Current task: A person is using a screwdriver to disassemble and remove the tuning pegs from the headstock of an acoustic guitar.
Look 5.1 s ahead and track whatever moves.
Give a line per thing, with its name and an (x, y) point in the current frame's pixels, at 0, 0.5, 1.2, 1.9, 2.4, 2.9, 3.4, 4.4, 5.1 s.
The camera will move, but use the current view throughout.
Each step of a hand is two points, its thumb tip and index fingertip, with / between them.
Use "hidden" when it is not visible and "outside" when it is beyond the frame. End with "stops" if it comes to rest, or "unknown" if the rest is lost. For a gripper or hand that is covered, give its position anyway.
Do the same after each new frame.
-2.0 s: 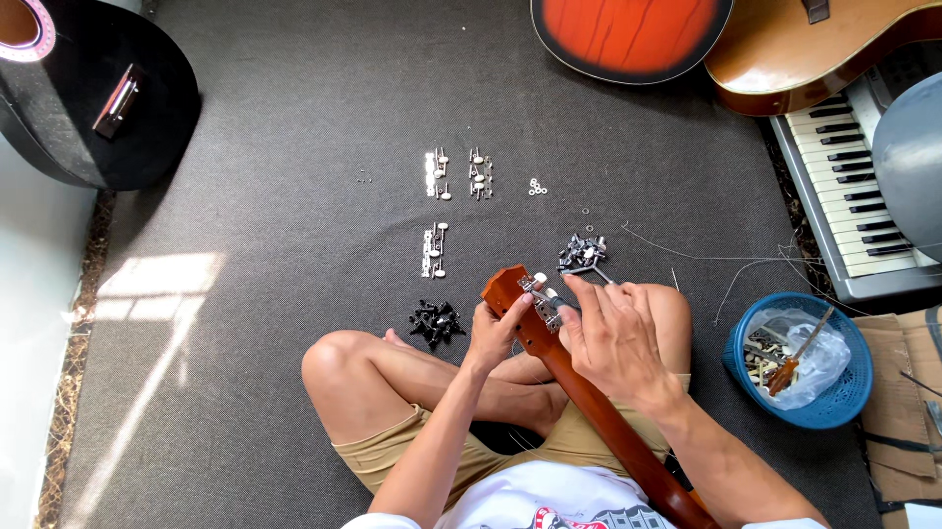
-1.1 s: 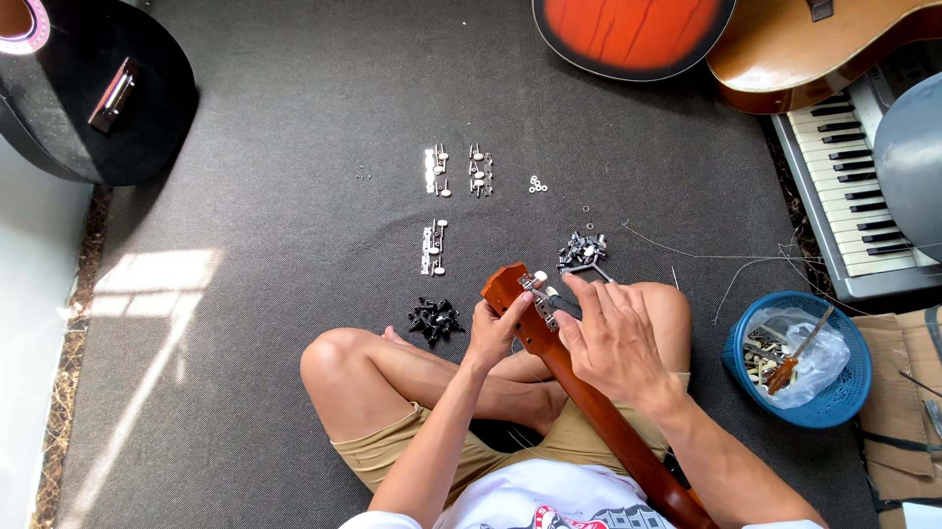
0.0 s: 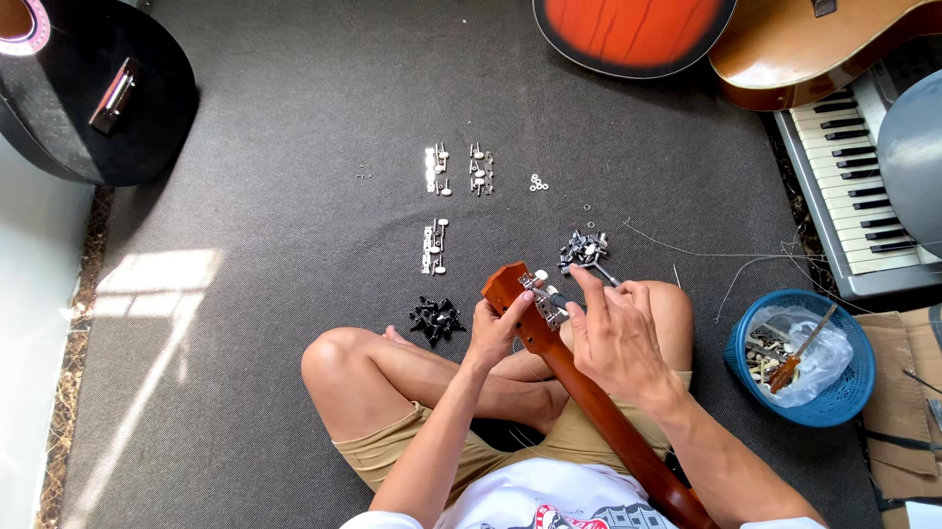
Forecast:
black-handled screwdriver: (559, 301) (561, 305) (561, 304) (562, 308) (571, 309) (592, 319) (562, 319) (552, 315) (569, 265)
small metal tuner post with gear: hidden hidden hidden hidden hidden hidden hidden (496, 321) (487, 277)
left hand: (538, 293)/(535, 290) (540, 293)/(537, 290) (539, 294)/(536, 282) (539, 296)/(533, 282) (538, 294)/(536, 285) (545, 294)/(541, 289) (529, 303)/(529, 296) (462, 298)/(507, 303) (510, 282)/(508, 269)
right hand: (573, 302)/(572, 264) (575, 309)/(569, 267) (561, 314)/(572, 267) (575, 309)/(569, 271) (584, 321)/(574, 304) (567, 305)/(562, 296) (539, 300)/(535, 296) (536, 297)/(536, 297) (544, 261)/(547, 258)

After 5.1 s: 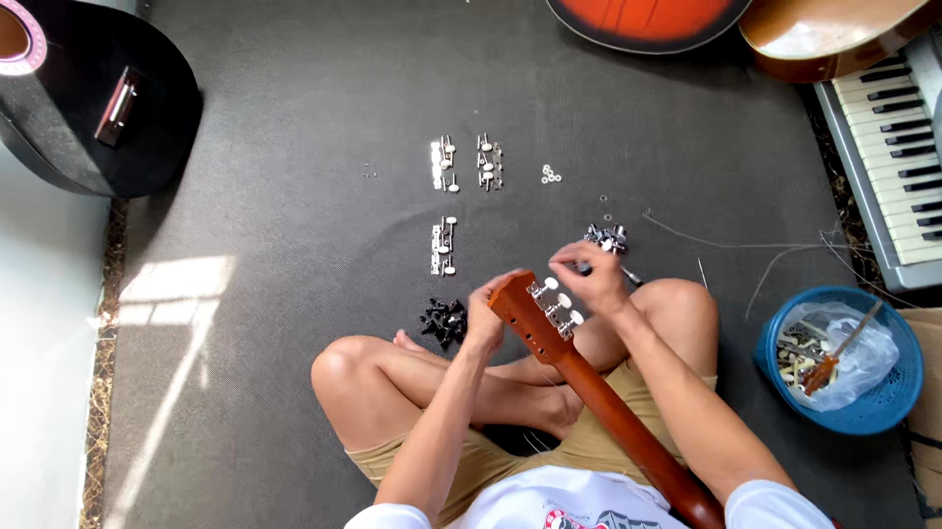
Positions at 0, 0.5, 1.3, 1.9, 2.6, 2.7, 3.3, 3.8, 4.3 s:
black-handled screwdriver: (580, 266) (516, 246) (531, 232) (500, 244) (570, 230) (580, 267) (567, 266) (559, 263) (547, 256)
small metal tuner post with gear: (496, 275) (492, 248) (490, 245) (490, 243) (490, 260) stops
left hand: (518, 283)/(516, 269) (495, 249)/(486, 242) (490, 254)/(487, 250) (494, 251)/(489, 255) (466, 257)/(482, 265) (477, 273)/(496, 269) (529, 299)/(520, 295) (528, 298)/(520, 293) (528, 297)/(519, 286)
right hand: (553, 262)/(556, 259) (505, 245)/(511, 244) (514, 232)/(513, 231) (494, 248)/(495, 243) (554, 234)/(555, 252) (566, 238)/(563, 267) (545, 278)/(549, 286) (543, 276)/(553, 287) (544, 282)/(557, 287)

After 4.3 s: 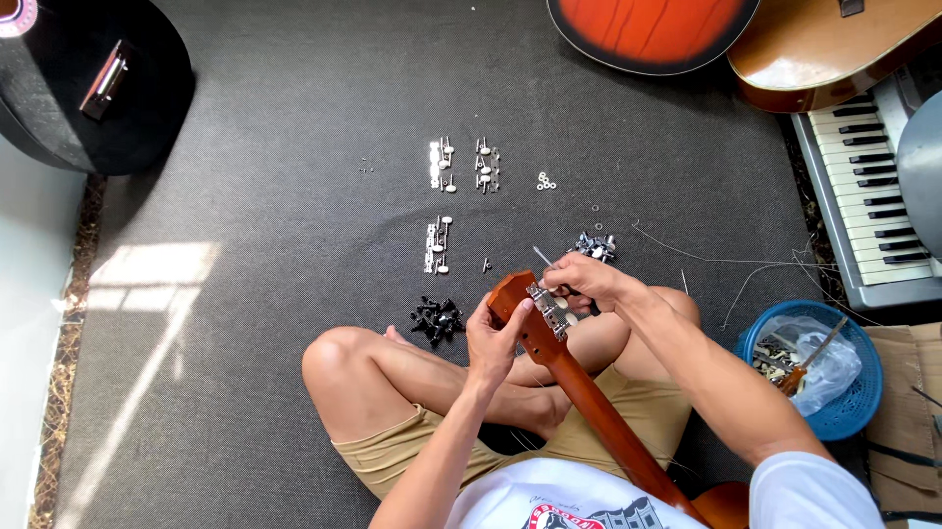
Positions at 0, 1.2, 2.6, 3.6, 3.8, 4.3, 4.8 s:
reddish-brown acoustic guitar: (603, 420) (586, 405) (610, 441) (608, 522) outside outside outside
black-handled screwdriver: (549, 263) (532, 240) (604, 345) (568, 415) (568, 430) (575, 412) (560, 392)
tuning peg with white button: (546, 285) (515, 260) (490, 262) stops
left hand: (529, 301)/(520, 291) (510, 335)/(513, 330) (531, 326)/(521, 309) (544, 370)/(535, 371) (541, 376)/(532, 378) (555, 393)/(545, 402) (542, 395)/(536, 409)
right hand: (544, 288)/(557, 293) (517, 250)/(515, 247) (584, 341)/(581, 338) (563, 411)/(578, 411) (567, 425)/(582, 424) (566, 423)/(558, 408) (557, 408)/(557, 389)

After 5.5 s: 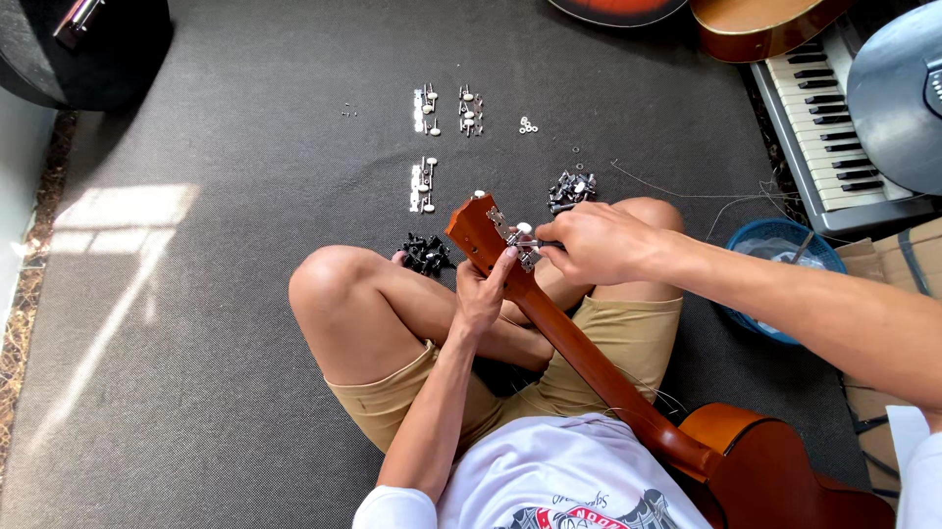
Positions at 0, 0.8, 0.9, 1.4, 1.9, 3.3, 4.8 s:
reddish-brown acoustic guitar: (589, 363) (586, 348) (589, 348) (588, 335) (584, 329) (584, 321) (585, 320)
black-handled screwdriver: (548, 244) (545, 235) (548, 235) (553, 206) stops
left hand: (524, 242)/(525, 252) (516, 251)/(509, 258) (516, 251)/(508, 254) (518, 238)/(508, 242) (517, 236)/(515, 240) (524, 231)/(520, 237) (518, 230)/(514, 242)
right hand: (547, 249)/(551, 250) (543, 239)/(547, 230) (551, 226)/(551, 218) (557, 211)/(547, 192) (557, 209)/(555, 190) (561, 199)/(554, 170) (556, 214)/(551, 171)

